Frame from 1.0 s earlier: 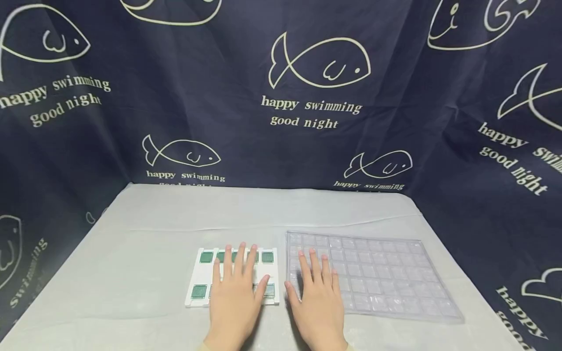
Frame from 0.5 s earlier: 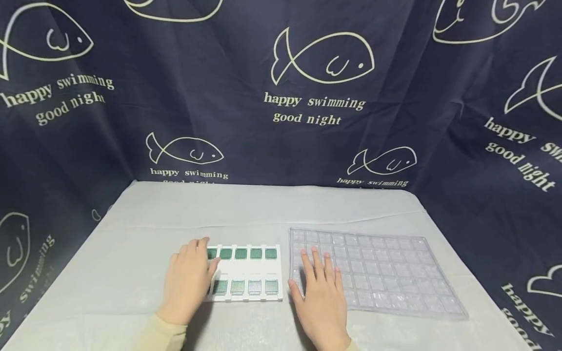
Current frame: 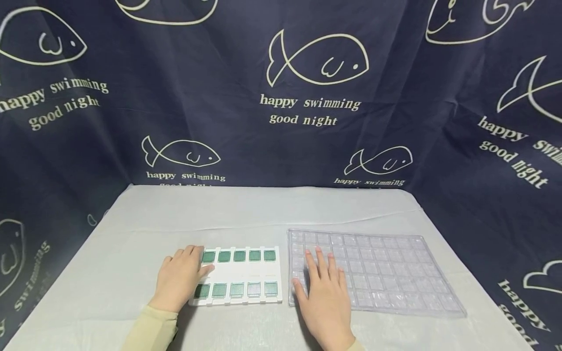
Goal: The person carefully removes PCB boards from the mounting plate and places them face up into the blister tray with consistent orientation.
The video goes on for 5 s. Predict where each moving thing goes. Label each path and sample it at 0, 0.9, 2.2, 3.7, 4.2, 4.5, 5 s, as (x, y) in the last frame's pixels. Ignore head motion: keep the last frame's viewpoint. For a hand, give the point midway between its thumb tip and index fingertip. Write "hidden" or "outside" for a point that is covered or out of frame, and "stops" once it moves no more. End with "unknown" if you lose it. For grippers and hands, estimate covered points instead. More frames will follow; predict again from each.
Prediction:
small green PCB: (270, 255) (270, 255) (268, 255) (268, 254) (274, 248) (286, 239) (295, 237)
right hand: (306, 266) (307, 261) (273, 260) (275, 257) (279, 253) (291, 244) (300, 240)

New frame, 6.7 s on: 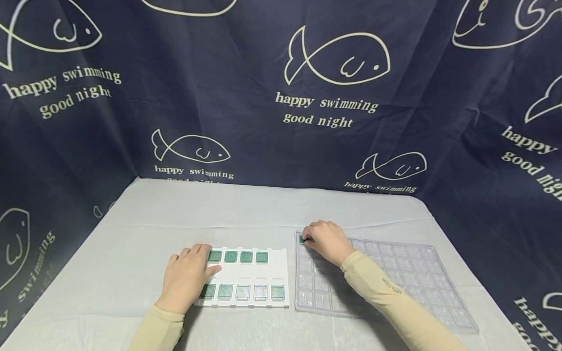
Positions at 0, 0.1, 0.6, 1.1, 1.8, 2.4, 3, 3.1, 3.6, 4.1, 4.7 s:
right hand: (310, 243) (310, 243) (310, 243) (310, 244) (310, 248) (300, 245) (268, 259) stops

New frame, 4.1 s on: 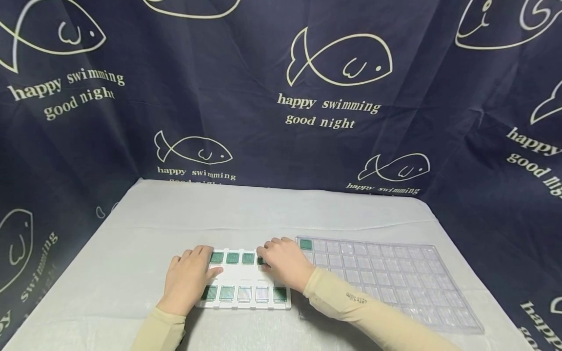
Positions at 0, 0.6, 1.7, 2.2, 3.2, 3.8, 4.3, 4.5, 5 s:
small green PCB: (263, 259) (263, 259) (268, 256) (285, 254) (308, 258) stops
right hand: (267, 264) (267, 264) (274, 261) (290, 259) (315, 263) stops

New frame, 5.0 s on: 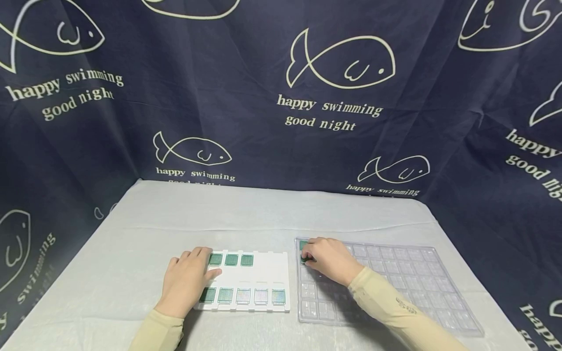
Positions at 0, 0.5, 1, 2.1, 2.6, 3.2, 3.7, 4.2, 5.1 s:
right hand: (311, 263) (312, 260) (312, 261) (311, 261) (305, 257) (278, 253) (253, 261) (250, 264) (251, 265)

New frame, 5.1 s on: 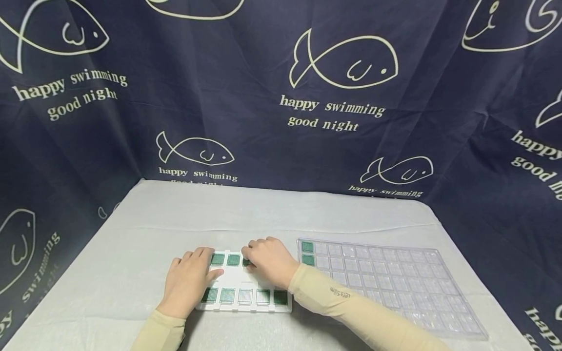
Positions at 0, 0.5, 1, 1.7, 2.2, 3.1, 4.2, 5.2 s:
small green PCB: (249, 261) (248, 260) (249, 260) (251, 260) (262, 259) (300, 264) (310, 275) (309, 275)
right hand: (253, 266) (253, 265) (253, 265) (257, 262) (266, 263) (305, 270) (314, 281) (313, 280)

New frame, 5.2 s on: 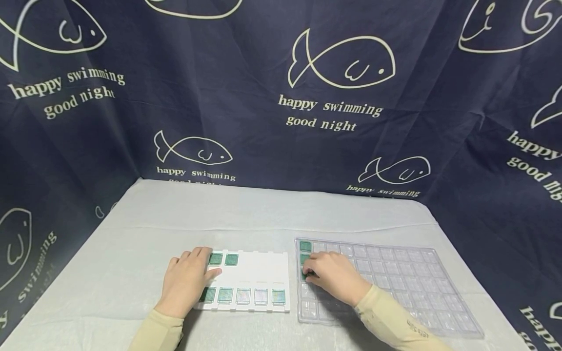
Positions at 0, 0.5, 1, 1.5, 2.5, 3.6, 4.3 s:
right hand: (311, 279) (312, 276) (312, 276) (311, 275) (285, 303) stops

